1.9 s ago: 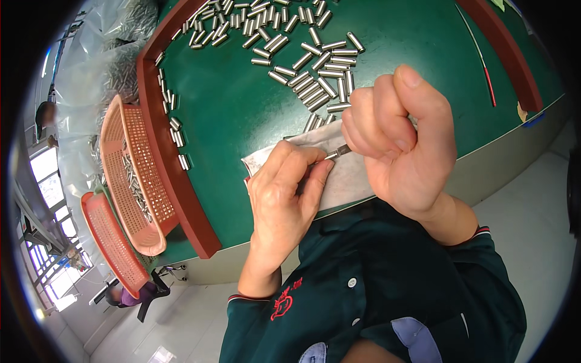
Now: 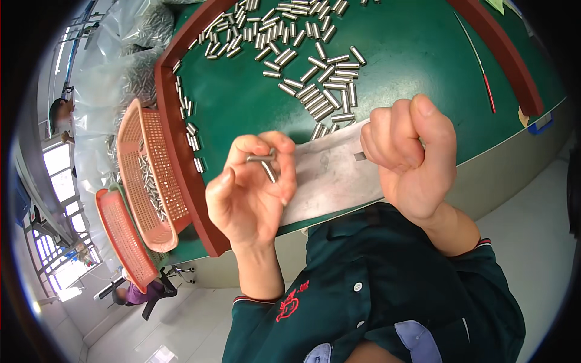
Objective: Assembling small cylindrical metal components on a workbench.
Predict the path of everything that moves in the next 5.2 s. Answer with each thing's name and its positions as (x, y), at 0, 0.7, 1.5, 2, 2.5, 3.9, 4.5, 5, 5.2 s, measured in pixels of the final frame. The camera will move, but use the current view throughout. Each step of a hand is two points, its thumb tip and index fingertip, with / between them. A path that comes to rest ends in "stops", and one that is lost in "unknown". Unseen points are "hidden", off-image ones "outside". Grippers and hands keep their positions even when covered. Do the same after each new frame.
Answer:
flat metal hand tool: hidden (363, 156) (344, 166) hidden hidden hidden (337, 171) (333, 165) (331, 165)
small steel cylinder: (317, 132) (311, 131) (338, 171) (338, 171) (339, 173) hidden hidden hidden hidden
small steel cylinder: hidden hidden (294, 146) (294, 146) (294, 146) hidden (302, 159) (332, 166) (332, 166)
left hand: (226, 165)/(258, 158) (301, 141)/(294, 135) (331, 180)/(325, 177) (331, 180)/(327, 177) (332, 181)/(327, 181) (301, 131)/(297, 129) (306, 165)/(293, 165) (328, 174)/(320, 172) (327, 174)/(321, 171)

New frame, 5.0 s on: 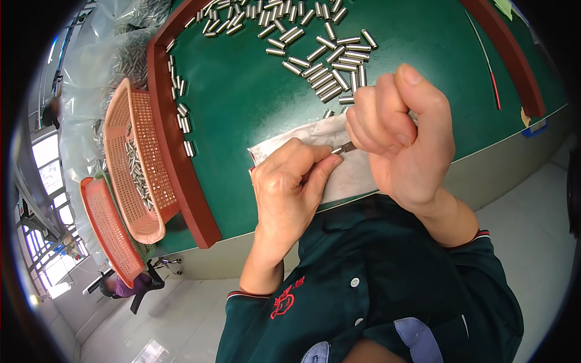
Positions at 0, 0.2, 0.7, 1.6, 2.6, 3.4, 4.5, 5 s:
flat metal hand tool: (349, 147) (347, 146) (344, 143) hidden (366, 146) (369, 145) (356, 143) (350, 139)
small steel cylinder: (336, 152) (335, 151) (336, 152) (339, 160) (264, 131) hidden hidden hidden
small steel cylinder: (329, 114) (329, 114) (329, 114) (329, 114) (329, 114) (311, 120) (344, 153) (346, 155)
left hand: (332, 160)/(323, 157) (331, 160)/(324, 157) (332, 160)/(323, 157) (331, 172)/(323, 167) (230, 125)/(265, 120) (305, 128)/(295, 124) (336, 161)/(330, 159) (336, 167)/(330, 162)
right hand: (403, 64)/(411, 135) (399, 65)/(406, 134) (402, 60)/(408, 131) (390, 81)/(392, 157) (421, 81)/(422, 145) (422, 78)/(421, 143) (420, 63)/(423, 135) (419, 67)/(422, 140)

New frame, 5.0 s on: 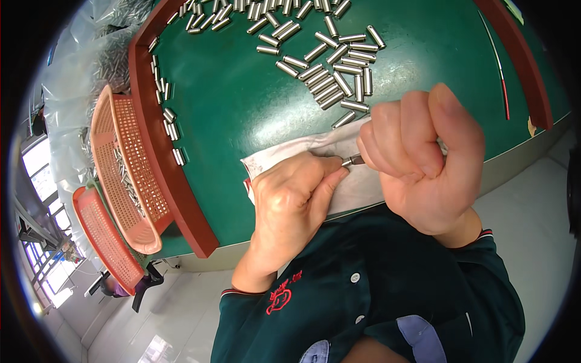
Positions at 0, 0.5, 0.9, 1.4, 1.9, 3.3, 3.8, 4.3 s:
flat metal hand tool: (358, 160) (378, 164) (394, 168) (398, 161) hidden (381, 161) (392, 157) (402, 154)
small steel cylinder: (344, 120) (344, 120) (344, 120) (344, 120) (344, 120) (351, 152) (351, 157) (339, 170)
left hand: (336, 174)/(330, 169) (337, 174)/(335, 171) (336, 163)/(329, 160) (105, 205)/(100, 202) (326, 121)/(323, 119) (338, 163)/(338, 157) (340, 165)/(338, 159) (341, 182)/(331, 169)
right hand: (442, 83)/(435, 163) (368, 169)/(366, 184) (462, 102)/(448, 168) (474, 113)/(449, 173) unknown

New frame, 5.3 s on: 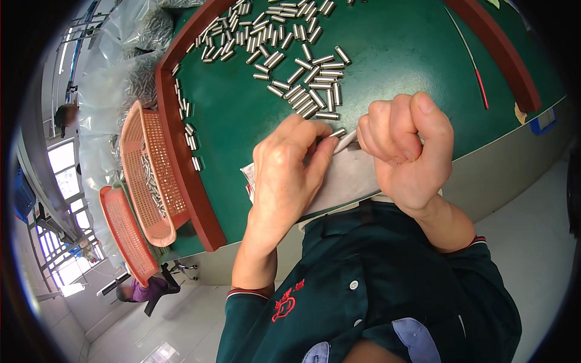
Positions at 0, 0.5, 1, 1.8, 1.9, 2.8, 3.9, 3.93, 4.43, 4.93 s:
flat metal hand tool: (354, 146) hidden hidden (311, 150) (310, 150) (302, 149) (344, 143) (339, 144) hidden hidden
small steel cylinder: (337, 134) (325, 166) (314, 158) (320, 157) (321, 157) (322, 158) hidden hidden hidden hidden
small steel cylinder: (328, 115) (328, 115) (328, 115) (328, 115) (328, 115) hidden (313, 154) (313, 158) (317, 159) (318, 159)
left hand: (328, 143)/(323, 135) (313, 176)/(312, 163) (308, 173)/(301, 158) unknown

